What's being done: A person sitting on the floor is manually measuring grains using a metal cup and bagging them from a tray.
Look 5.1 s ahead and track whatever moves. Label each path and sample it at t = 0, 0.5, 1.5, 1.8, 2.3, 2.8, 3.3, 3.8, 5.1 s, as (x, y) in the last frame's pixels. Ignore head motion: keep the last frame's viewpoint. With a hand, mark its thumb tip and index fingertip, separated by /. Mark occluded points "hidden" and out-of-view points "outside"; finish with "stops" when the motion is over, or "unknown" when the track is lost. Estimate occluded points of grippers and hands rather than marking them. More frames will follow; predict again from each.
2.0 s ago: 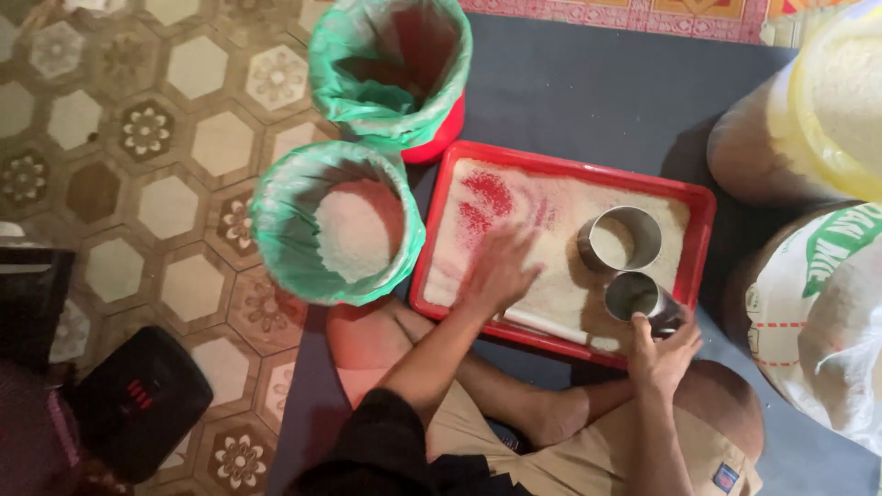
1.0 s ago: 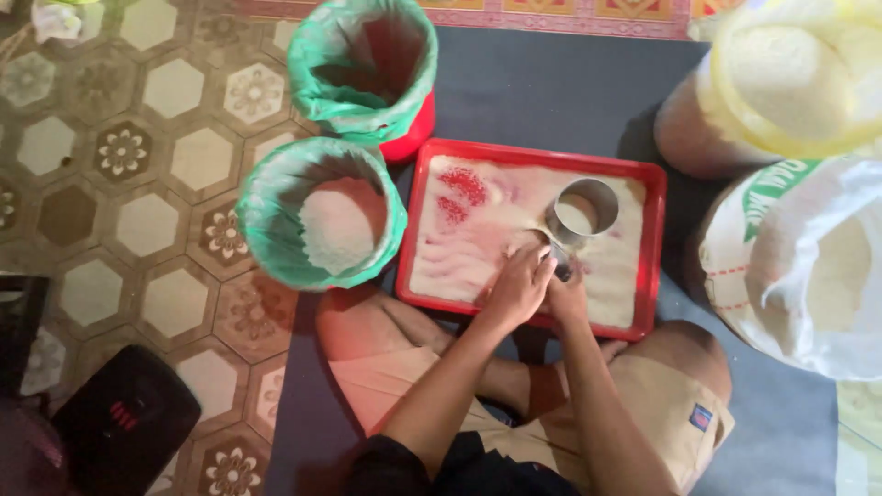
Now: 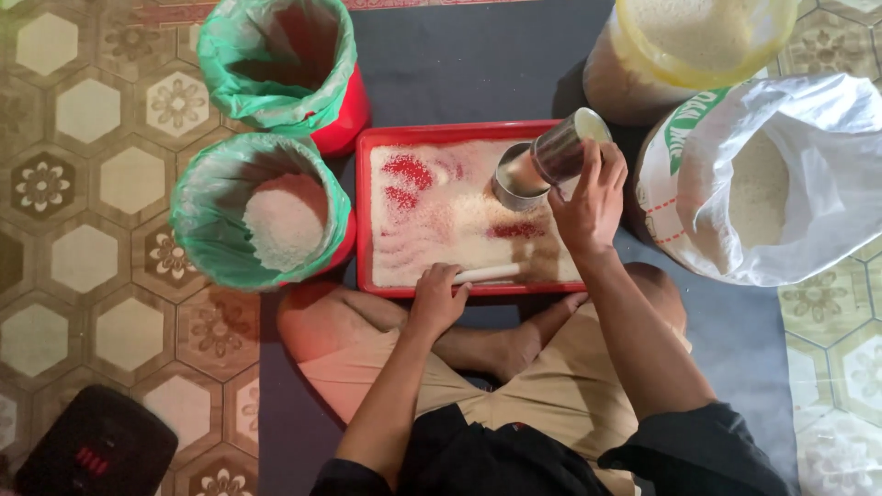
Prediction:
small steel measuring cup: (569, 146) (596, 239) (501, 239) (538, 237) (573, 160) (504, 203) (489, 238) (502, 228) (496, 228)
large steel mug with handle: (521, 176) (521, 176) (521, 176) (521, 176) (521, 176) (521, 176) (536, 174) (563, 217) (579, 211)
short white plastic pipe: (482, 274) (497, 278) (497, 278) (497, 278) (497, 278) (497, 278) (497, 278) (497, 278) (464, 275)
left hand: (471, 287)/(462, 269) (486, 222)/(471, 188) (488, 241)/(495, 242) (473, 251)/(476, 236) (468, 277)/(471, 262) (511, 232)/(465, 198) (500, 263)/(477, 214) (512, 269)/(481, 207) (449, 280)/(452, 257)
right hand: (556, 192)/(587, 139) (566, 270)/(626, 238) (482, 259)/(525, 229) (535, 256)/(558, 247) (559, 204)/(588, 154) (492, 241)/(537, 190) (548, 188)/(579, 178) (576, 237)/(588, 230) (577, 226)/(586, 218)

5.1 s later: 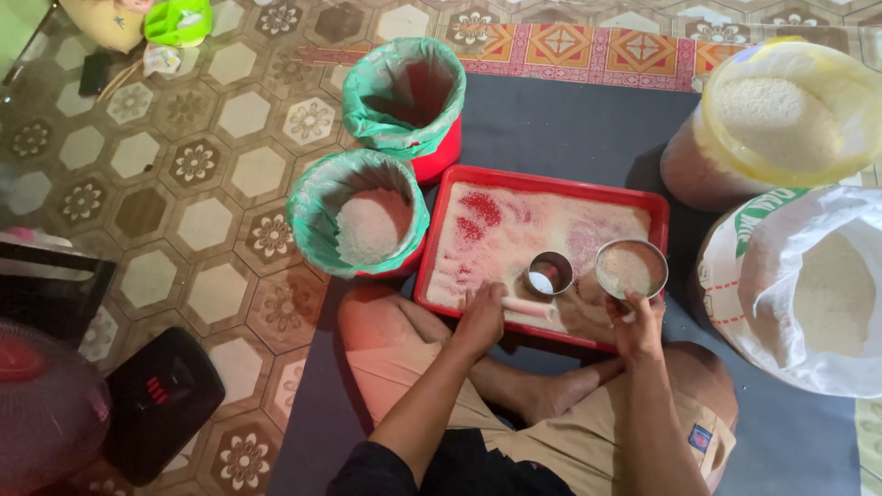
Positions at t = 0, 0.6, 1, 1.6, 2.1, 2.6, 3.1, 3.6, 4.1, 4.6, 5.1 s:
large steel mug with handle: (631, 271) (629, 263) (613, 261) (613, 258) (617, 257) (617, 255) (617, 251) stops
short white plastic pipe: (513, 304) (474, 291) (475, 294) (475, 296) (479, 297) (477, 298) (478, 298) (481, 298) (480, 297) (483, 296) (487, 293)
right hand: (628, 285)/(638, 281) (619, 277)/(652, 277) (599, 277)/(651, 275) (592, 274)/(656, 271) (597, 280)/(667, 270) (599, 281)/(669, 268) (596, 277)/(673, 265) (582, 273)/(664, 261) (579, 272)/(667, 259) stops

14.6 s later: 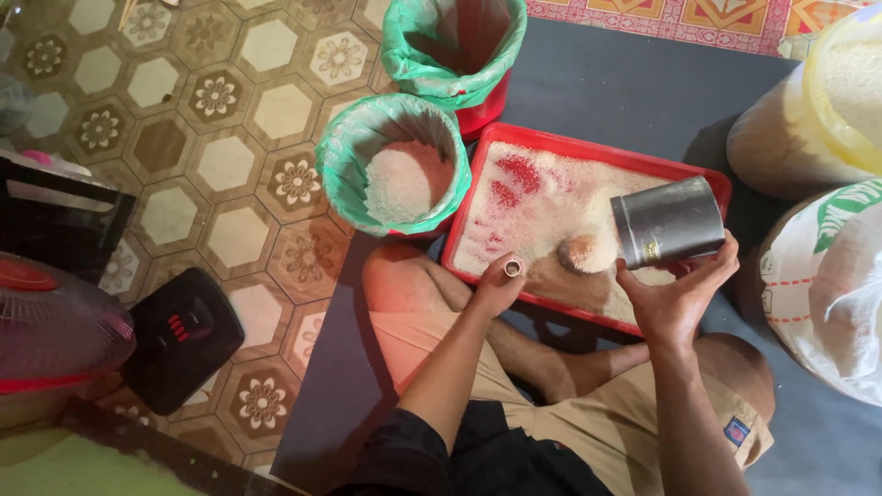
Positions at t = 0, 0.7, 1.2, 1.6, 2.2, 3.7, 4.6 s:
large steel mug with handle: (667, 222) (669, 216) (668, 215) (700, 233) (694, 260) (697, 257) (703, 257)
short white plastic pipe: (513, 269) (513, 266) (510, 268) (507, 263) (535, 232) (604, 269) (594, 255)
left hand: (519, 277)/(524, 272) (521, 275)/(523, 271) (525, 279)/(527, 272) (521, 277)/(526, 265) (547, 255)/(536, 247) (602, 296)/(583, 291) (605, 282)/(582, 277)
right hand: (623, 265)/(720, 229) (625, 261)/(719, 222) (622, 253)/(727, 227) (646, 266)/(764, 255) (675, 269)/(734, 286) (684, 269)/(729, 284) (690, 268)/(736, 280)

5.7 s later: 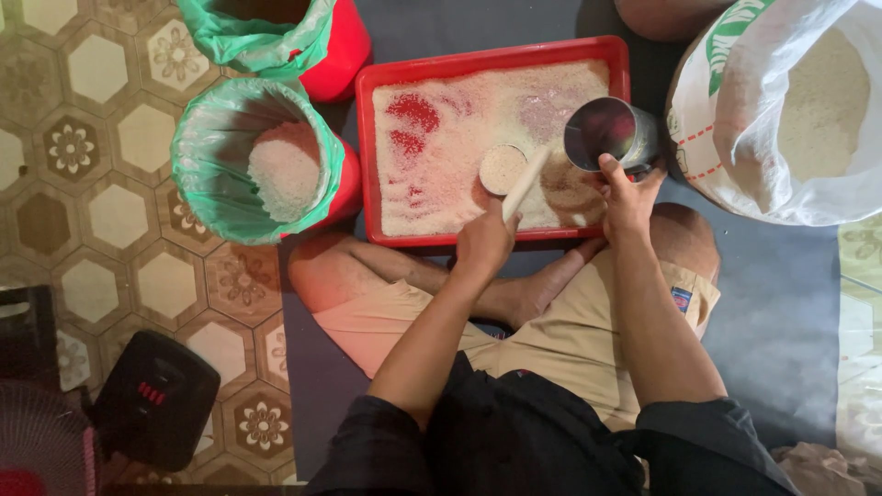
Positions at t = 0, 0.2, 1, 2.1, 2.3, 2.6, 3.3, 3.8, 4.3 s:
small steel measuring cup: (503, 171) (503, 171) (503, 171) (451, 143) (367, 128) (267, 136) (264, 155) stops
short white plastic pipe: (524, 187) (504, 177) (516, 182) (517, 215) stops
left hand: (519, 217)/(500, 220) (511, 202)/(490, 194) (509, 207)/(483, 190) (482, 155)/(417, 116) (395, 129)/(313, 102) (262, 116)/(206, 116) (227, 131)/(223, 131) (225, 138)/(232, 139) (222, 140)/(221, 138)

